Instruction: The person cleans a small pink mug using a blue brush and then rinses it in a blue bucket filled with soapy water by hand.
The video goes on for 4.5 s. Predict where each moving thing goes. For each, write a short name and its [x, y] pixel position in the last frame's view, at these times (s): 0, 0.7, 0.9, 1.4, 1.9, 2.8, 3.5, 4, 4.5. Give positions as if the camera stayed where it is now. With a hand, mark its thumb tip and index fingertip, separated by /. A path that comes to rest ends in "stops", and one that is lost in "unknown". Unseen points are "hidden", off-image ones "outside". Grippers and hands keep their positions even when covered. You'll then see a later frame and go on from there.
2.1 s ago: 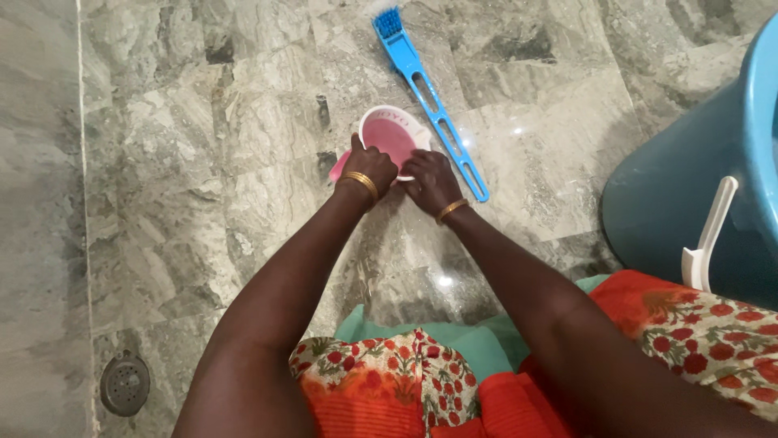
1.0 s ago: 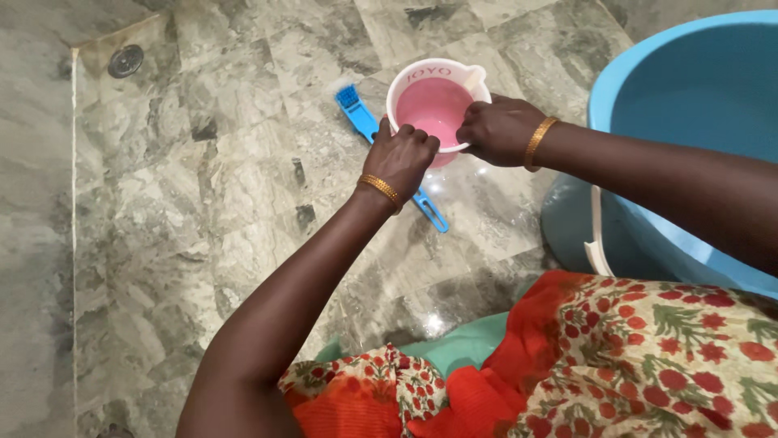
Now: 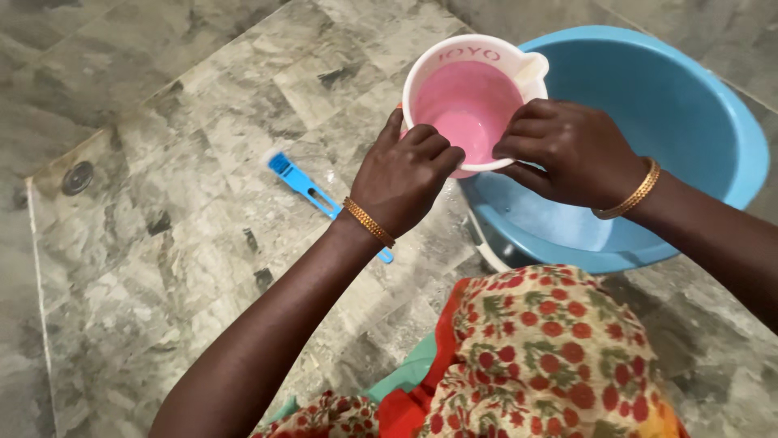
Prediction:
pink mug with white rim: [469, 105] [554, 131] [557, 143] [545, 152] [543, 184] [544, 205] [544, 177] [555, 146] [560, 96]
left hand: [445, 167]/[450, 162] [523, 179]/[531, 175] [524, 191]/[527, 185] [519, 183]/[522, 179] [503, 185]/[510, 181] [502, 179]/[516, 156] [522, 148]/[546, 111] [529, 132]/[528, 92] [520, 123]/[506, 82]
right hand: [508, 169]/[504, 153] [576, 185]/[572, 179] [579, 193]/[575, 188] [572, 182]/[568, 182] [552, 195]/[548, 198] [540, 197]/[530, 195] [556, 190]/[556, 189] [570, 172]/[571, 168] [574, 131]/[579, 126]

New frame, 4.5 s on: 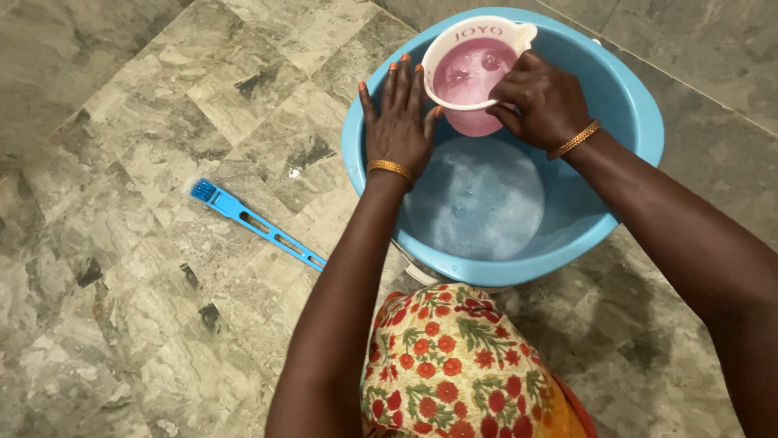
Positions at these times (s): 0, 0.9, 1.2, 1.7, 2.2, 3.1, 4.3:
pink mug with white rim: [474, 73] [493, 65] [497, 60] [505, 73] [505, 78] [495, 74] [485, 70]
left hand: [439, 107]/[418, 65] [461, 147]/[438, 98] [443, 128]/[422, 88] [434, 114]/[416, 82] [439, 117]/[429, 89] [439, 122]/[424, 100] [425, 120]/[422, 100]
right hand: [495, 108]/[498, 102] [509, 97]/[513, 91] [514, 89]/[518, 85] [512, 107]/[519, 102] [512, 117]/[518, 110] [503, 111]/[508, 101] [513, 114]/[514, 104]

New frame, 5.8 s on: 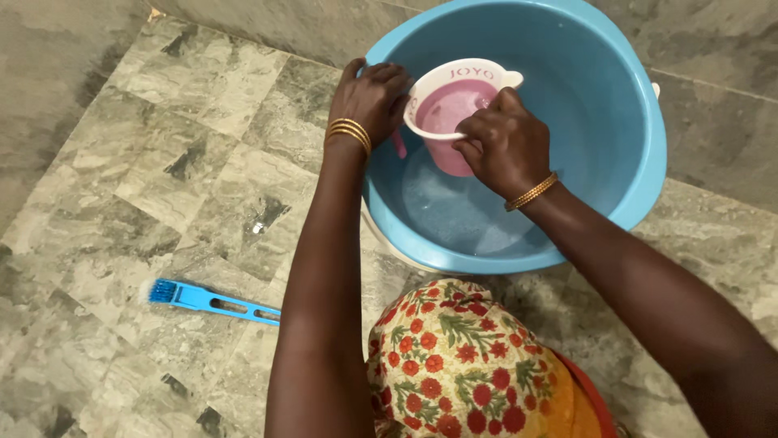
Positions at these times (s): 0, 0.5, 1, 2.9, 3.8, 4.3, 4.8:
pink mug with white rim: [456, 112] [448, 77] [458, 101] [523, 101] [417, 106] [189, 231] [164, 305]
large blue bucket with white handle: [513, 136] [527, 130] [146, 339] stops
left hand: [405, 95]/[406, 81] [393, 121]/[379, 65] [399, 147]/[366, 93] [469, 123]/[455, 87] [376, 100]/[368, 91] [182, 258]/[166, 242] [182, 332]/[180, 336]
right hand: [457, 146]/[460, 133] [452, 116]/[458, 106] [460, 133]/[462, 122] [531, 118]/[535, 106] [358, 155]/[360, 141] [220, 235]/[213, 222] [231, 235]/[215, 231]

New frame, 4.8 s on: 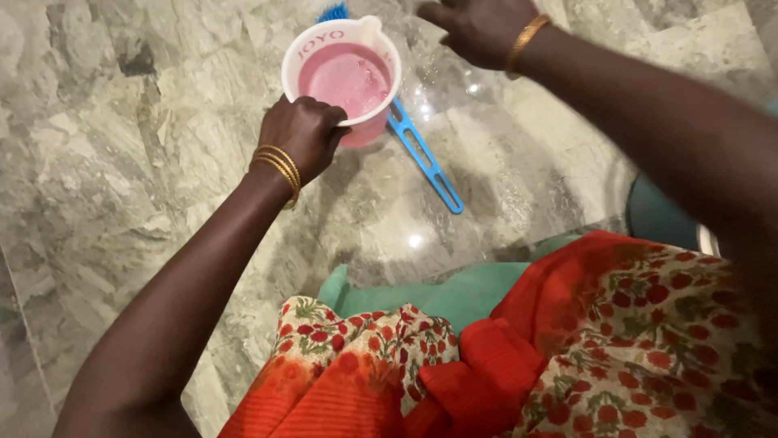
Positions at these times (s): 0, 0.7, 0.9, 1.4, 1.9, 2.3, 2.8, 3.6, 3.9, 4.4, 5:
pink mug with white rim: [344, 80] [339, 145] [350, 121] [346, 81] [365, 63] [395, 44] [386, 43] [421, 74] [415, 76] [427, 38] [424, 50]
blue long-handled brush: [399, 122] [391, 108] [392, 102] [407, 108] [411, 105] [422, 108] [448, 58] outside outside outside outside
left hand: [343, 128]/[338, 131] [340, 178]/[330, 178] [354, 157]/[342, 155] [358, 121]/[340, 122] [380, 98]/[370, 96] [399, 80]/[390, 82] [389, 77]/[385, 78] [421, 113]/[411, 111] [424, 111]/[413, 108] [431, 77]/[424, 76] [429, 93]/[414, 87]
right hand: [449, 50]/[434, 29] [431, 178]/[438, 144] [433, 170]/[441, 137] [456, 165]/[461, 133] [458, 164]/[463, 131] [478, 175]/[482, 141] [481, 139]/[496, 106] [468, 97]/[477, 69] [468, 79]/[480, 45] [480, 69]/[494, 40] [474, 97]/[497, 73]

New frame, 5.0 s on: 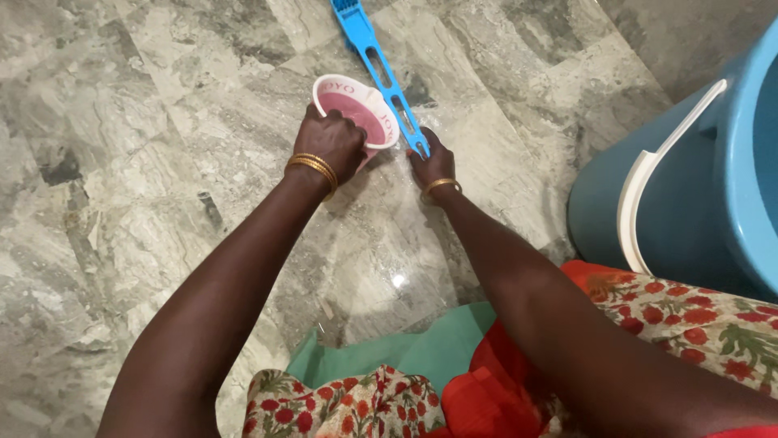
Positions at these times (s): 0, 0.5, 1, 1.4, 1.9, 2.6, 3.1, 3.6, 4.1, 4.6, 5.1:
pink mug with white rim: [354, 117] [355, 95] [347, 74] [369, 58] [427, 65] [464, 50] [465, 41] [424, 34] [406, 15] [408, 27] [386, 61]
blue long-handled brush: [379, 71] [392, 80] [418, 86] [442, 68] [488, 121] [530, 77] [543, 53] [464, 31] [470, 45] [507, 36] [526, 70]
left hand: [364, 152]/[350, 149] [360, 122]/[356, 125] [359, 105]/[354, 107] [385, 85]/[383, 85] [448, 85]/[448, 89] [485, 73]/[484, 78] [485, 75]/[483, 74] [459, 47]/[455, 51] [418, 23]/[424, 26] [423, 59]/[424, 56] [394, 95]/[397, 101]
right hand: [409, 150]/[425, 127] [423, 166]/[438, 141] [436, 177]/[453, 155] [439, 157]/[461, 140] [414, 183]/[437, 182] [432, 138]/[423, 127] [488, 98]/[476, 86] [448, 111]/[446, 99] [429, 117]/[451, 101] [499, 76]/[511, 57] [462, 134]/[485, 128]

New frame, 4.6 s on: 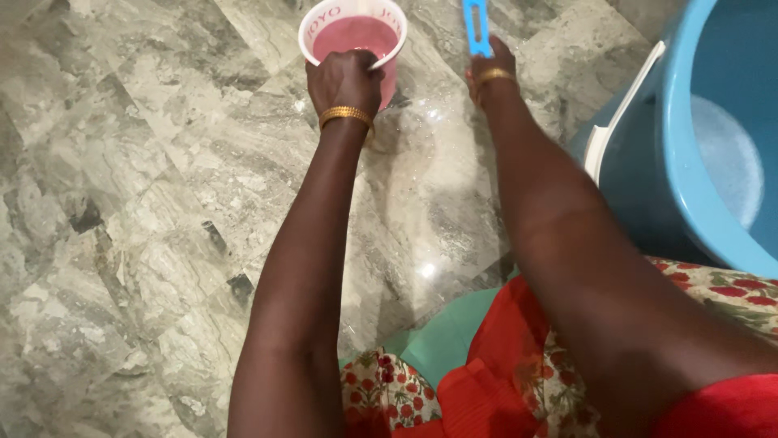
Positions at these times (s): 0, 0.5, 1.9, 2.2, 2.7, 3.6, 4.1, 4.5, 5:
pink mug with white rim: [354, 43] [341, 80] [210, 152] [213, 208] [220, 216] [224, 229] [177, 231] [170, 283] [153, 297]
blue long-handled brush: [475, 18] [499, 52] [273, 132] [247, 147] [257, 162] [215, 175] [241, 177] [237, 183] [196, 231]
left hand: [376, 71]/[377, 68] [356, 111]/[361, 117] [237, 184]/[229, 190] [231, 236]/[229, 241] [238, 218]/[227, 217] [238, 227]/[224, 223] [206, 230]/[190, 227] [193, 279]/[175, 277] [174, 293]/[159, 295]
right hand: [475, 61]/[484, 39] [443, 130]/[468, 119] [324, 177]/[322, 160] [313, 178]/[307, 163] [324, 199]/[319, 185] [287, 197]/[282, 186] [308, 208]/[304, 195] [308, 200]/[302, 188] [265, 238]/[258, 230]

